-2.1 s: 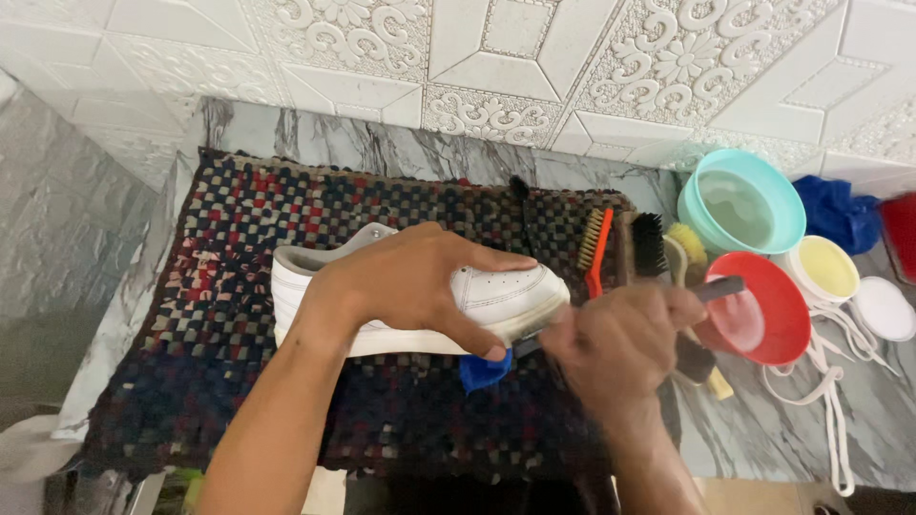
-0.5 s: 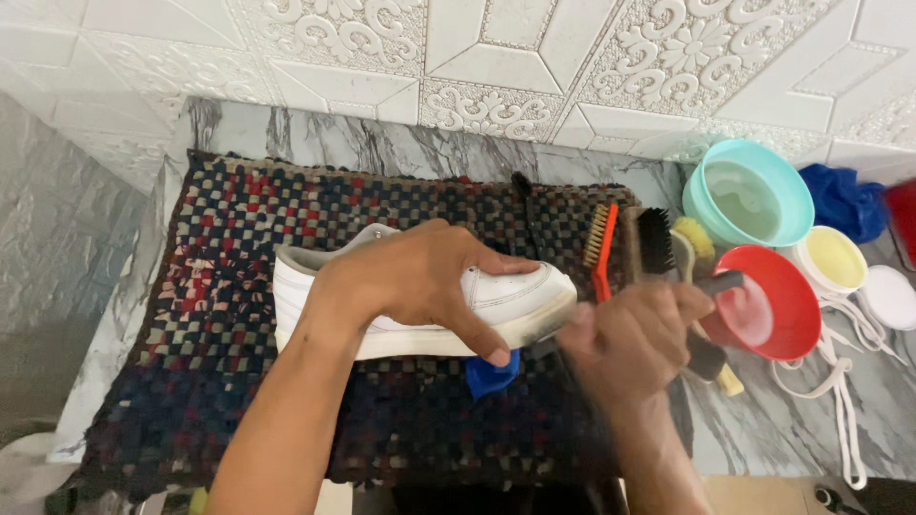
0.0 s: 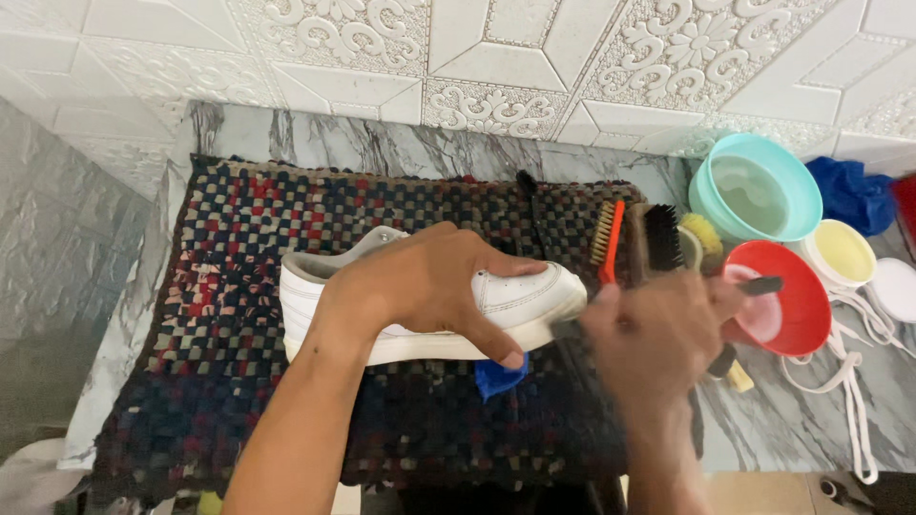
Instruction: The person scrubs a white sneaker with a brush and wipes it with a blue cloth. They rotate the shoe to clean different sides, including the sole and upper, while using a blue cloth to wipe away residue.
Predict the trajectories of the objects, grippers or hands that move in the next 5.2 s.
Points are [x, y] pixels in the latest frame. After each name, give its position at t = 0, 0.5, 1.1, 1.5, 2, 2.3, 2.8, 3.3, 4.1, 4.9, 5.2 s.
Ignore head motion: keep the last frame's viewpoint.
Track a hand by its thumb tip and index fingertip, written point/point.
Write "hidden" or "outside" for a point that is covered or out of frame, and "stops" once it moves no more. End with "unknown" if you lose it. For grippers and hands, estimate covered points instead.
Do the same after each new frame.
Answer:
slim black scrubbing brush: [661, 308] [666, 277] [681, 259] [619, 290] [661, 272] [668, 270] [689, 300] [642, 285] [700, 253] [653, 292] [647, 290]
right hand: [614, 298]/[625, 317] [616, 283]/[643, 318] [632, 263]/[661, 298] [567, 293]/[593, 331] [608, 274]/[627, 300] [619, 273]/[646, 309] [661, 288]/[676, 312] [593, 291]/[620, 303] [653, 259]/[682, 259] [600, 296]/[613, 323] [593, 304]/[616, 323]

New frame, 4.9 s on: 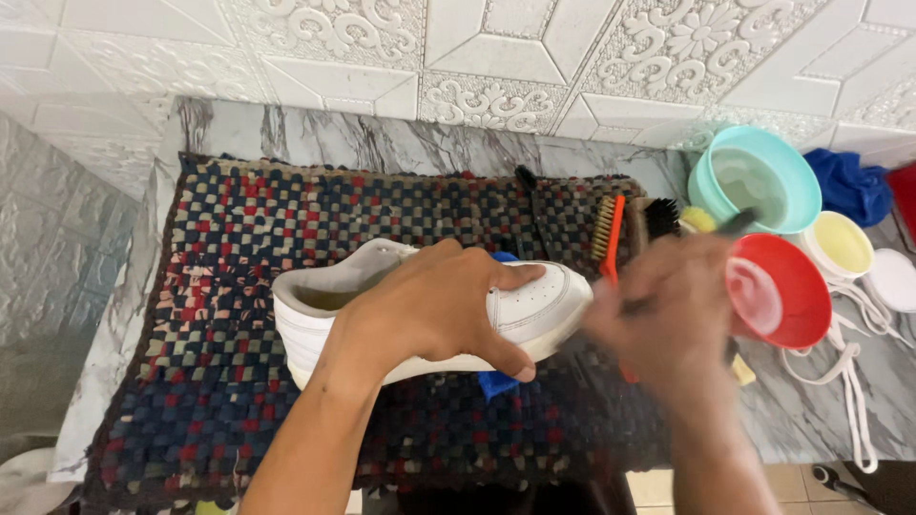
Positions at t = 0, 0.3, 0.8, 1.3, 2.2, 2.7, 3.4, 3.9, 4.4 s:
white sneaker: [426, 315] [429, 314] [430, 315] [433, 316] [441, 312] [439, 311] [440, 309] [437, 321] [418, 273]
slim black scrubbing brush: [661, 283] [654, 282] [680, 253] [642, 292] [722, 278] [644, 313] [747, 259] [853, 317] [778, 252]
left hand: [528, 383]/[544, 282] [533, 382]/[549, 280] [529, 391]/[546, 278] [522, 388]/[544, 285] [534, 381]/[543, 280] [526, 381]/[544, 282] [533, 368]/[542, 270] [523, 392]/[540, 276] [489, 371]/[518, 266]
right hand: [607, 289]/[621, 316] [599, 296]/[623, 315] [640, 264]/[669, 266] [587, 302]/[622, 306] [703, 277]/[724, 285] [589, 316]/[609, 341] [709, 237]/[725, 252] [805, 307]/[796, 308] [746, 265]/[729, 279]

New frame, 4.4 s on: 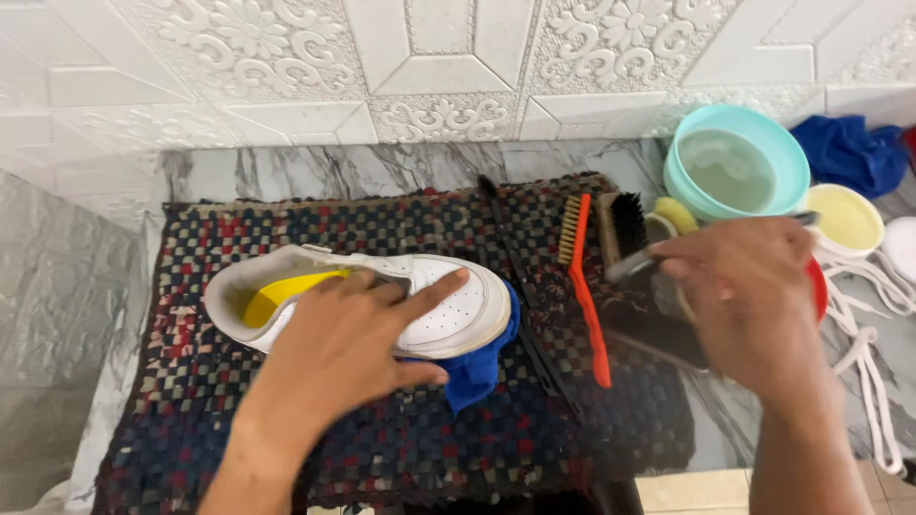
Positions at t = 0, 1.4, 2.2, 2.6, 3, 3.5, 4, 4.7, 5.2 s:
white sneaker: [361, 300] [352, 298] [354, 297] [354, 295] [355, 299] [357, 299] [355, 297] [351, 295] [331, 302]
slim black scrubbing brush: [711, 245] [593, 286] [567, 237] [568, 269] [565, 318] [557, 312] [593, 300] [578, 285] [599, 264]
left hand: [440, 389]/[460, 283] [443, 374]/[459, 289] [448, 370]/[465, 288] [443, 368]/[457, 292] [427, 401]/[492, 271] [427, 384]/[471, 285] [426, 384]/[478, 283] [422, 386]/[481, 280] [407, 385]/[473, 263]
right hand: [680, 262]/[668, 276] [577, 341]/[553, 339] [537, 278]/[539, 274] [552, 299]/[533, 316] [499, 350]/[507, 343] [494, 330]/[499, 344] [557, 302]/[533, 331] [565, 314]/[541, 341] [600, 273]/[596, 258]

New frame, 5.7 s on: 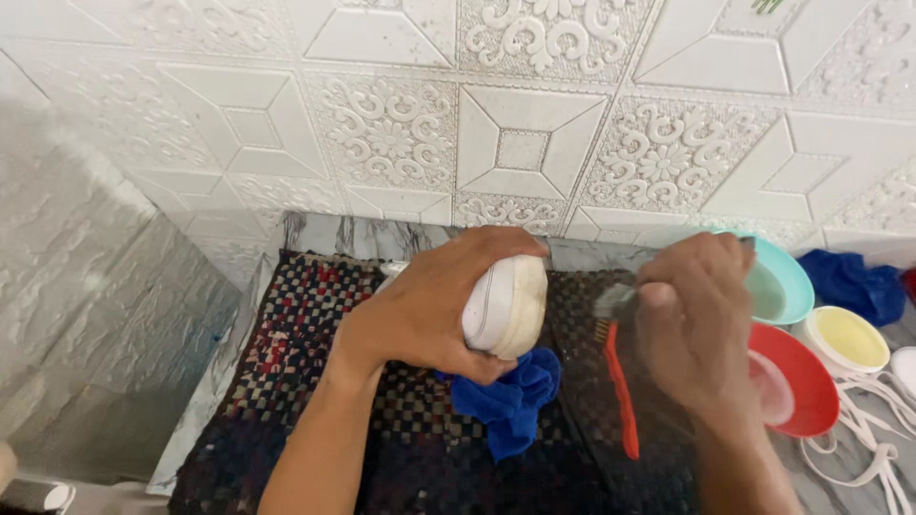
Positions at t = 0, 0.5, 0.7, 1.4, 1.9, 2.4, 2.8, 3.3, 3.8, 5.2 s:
white sneaker: [465, 303] [465, 286] [470, 296] [483, 304] [489, 298] [496, 301] [491, 310] [498, 311] [488, 318] [479, 331]
slim black scrubbing brush: [673, 275] [618, 290] [602, 289] [645, 318] [885, 412] [771, 337] [684, 288] [649, 289] [649, 275] [646, 286]
left hand: [507, 379]/[541, 263] [524, 358]/[534, 238] [528, 363]/[542, 248] [539, 371]/[562, 258] [539, 372]/[548, 256] [555, 364]/[563, 251] [548, 363]/[557, 266] [556, 372]/[566, 269] [530, 395]/[564, 285] [518, 409]/[562, 306]
right hand: [661, 285]/[647, 306] [592, 289]/[602, 325] [592, 294]/[580, 319] [638, 311]/[622, 341] [834, 386]/[828, 389] [760, 325]/[746, 336] [635, 283]/[635, 297] [622, 283]/[622, 305] [584, 334]/[593, 330] [597, 355]/[594, 342]

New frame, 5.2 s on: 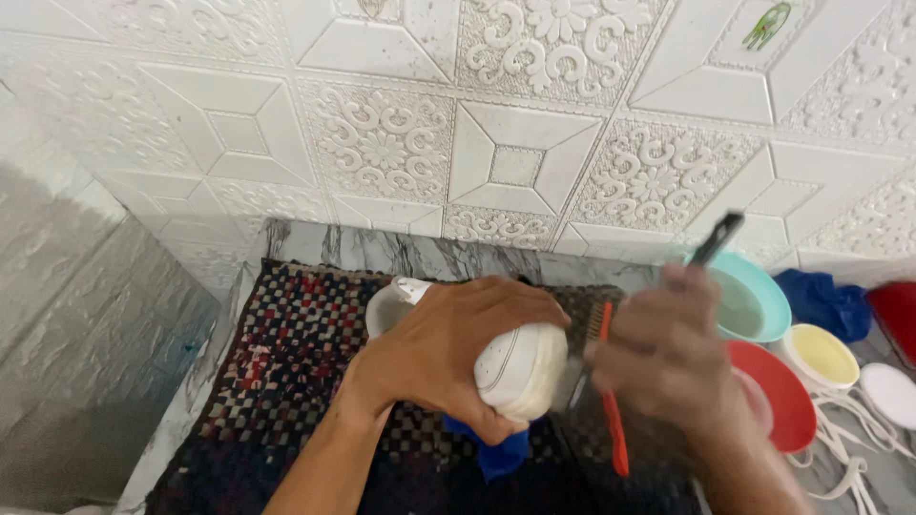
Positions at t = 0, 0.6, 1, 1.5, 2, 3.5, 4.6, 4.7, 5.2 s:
white sneaker: [479, 358] [478, 351] [475, 351] [476, 354] [485, 359] [478, 361] [424, 321] [427, 335] [414, 386]
slim black scrubbing brush: [647, 315] [632, 335] [630, 329] [628, 318] [637, 287] [645, 332] hidden hidden hidden
blue wiping cloth: [497, 448] [497, 448] [497, 448] [497, 448] [497, 448] [497, 448] [602, 362] [612, 378] [461, 333]
left hand: [519, 439]/[564, 333] [512, 431]/[559, 328] [506, 433]/[554, 323] [514, 435]/[560, 329] [522, 446]/[571, 344] [517, 444]/[559, 336] [487, 340]/[433, 201] [493, 335]/[443, 204] [506, 369]/[429, 210]
right hand: [599, 383]/[594, 369] [576, 414]/[571, 391] [557, 365]/[602, 395] [583, 348]/[579, 369] [597, 313]/[600, 345] [592, 390]/[585, 404] [670, 332]/[668, 285] [653, 325]/[760, 322] [488, 187]/[473, 149]

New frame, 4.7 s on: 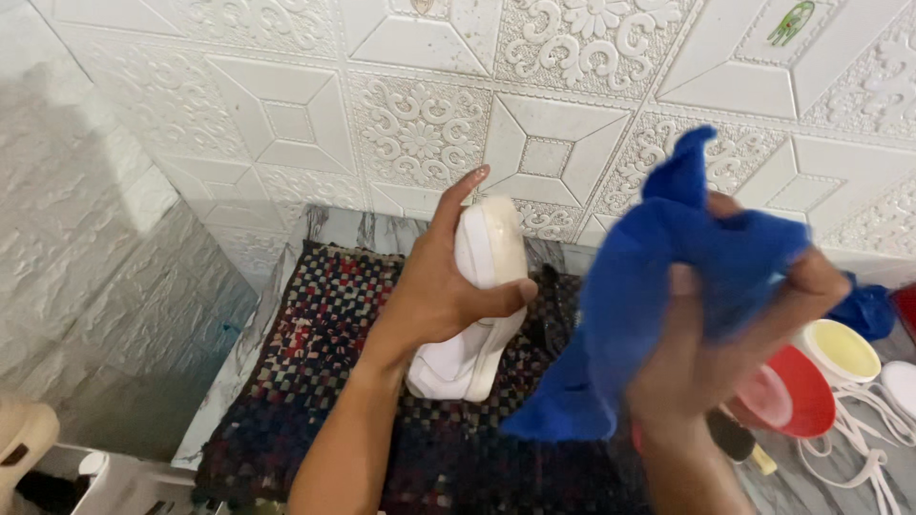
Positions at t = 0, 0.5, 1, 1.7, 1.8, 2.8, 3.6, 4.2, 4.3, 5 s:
white sneaker: [472, 298] [460, 342] [492, 326] [461, 325] [463, 317] [443, 326] [444, 307] [490, 334] [497, 331] [511, 285]
blue wiping cloth: [658, 293] [516, 280] [544, 287] [523, 303] [516, 343] [488, 262] [509, 295] [523, 224] [546, 232] [529, 320]
left hand: [534, 298]/[489, 181] [544, 331]/[479, 184] [555, 376]/[495, 173] [498, 370]/[512, 199] [513, 367]/[510, 214] [412, 289]/[470, 178] [370, 219]/[440, 179] [406, 208]/[456, 189] [458, 218]/[498, 202] [433, 221]/[532, 243]
right hand: [686, 275]/[784, 265] [531, 166]/[519, 132] [576, 264]/[545, 236] [522, 299]/[545, 285] [532, 307]/[538, 289] [480, 335]/[464, 308] [499, 310]/[496, 298] [559, 252]/[540, 227] [592, 250]/[568, 217] [440, 405]/[443, 411]

